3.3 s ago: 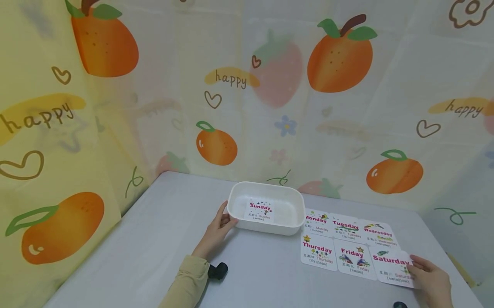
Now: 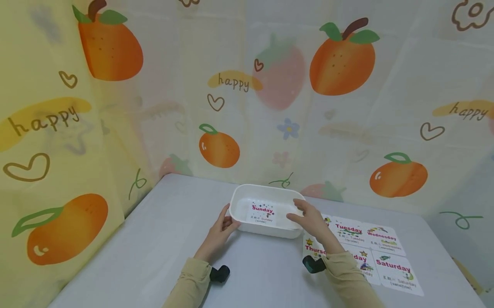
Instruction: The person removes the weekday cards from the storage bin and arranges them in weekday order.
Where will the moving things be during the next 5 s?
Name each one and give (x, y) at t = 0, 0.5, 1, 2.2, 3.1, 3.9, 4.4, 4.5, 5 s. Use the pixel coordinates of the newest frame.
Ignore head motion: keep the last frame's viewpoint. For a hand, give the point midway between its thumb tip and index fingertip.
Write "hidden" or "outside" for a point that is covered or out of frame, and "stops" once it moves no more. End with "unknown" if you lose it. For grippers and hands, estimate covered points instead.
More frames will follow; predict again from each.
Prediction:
right hand: (285, 206) (272, 204) (267, 204) (266, 210) (265, 212) (268, 210) (272, 208) (272, 207) (275, 205)

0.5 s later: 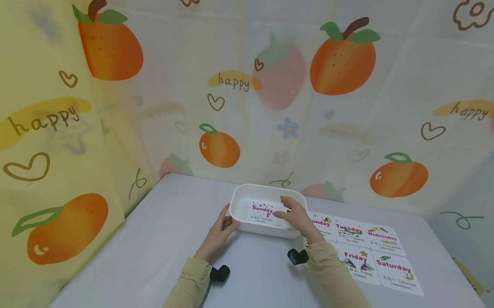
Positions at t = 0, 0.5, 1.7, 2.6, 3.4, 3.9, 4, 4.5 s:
right hand: (273, 204) (267, 204) (266, 210) (265, 212) (269, 210) (273, 207) (273, 207) (275, 205)

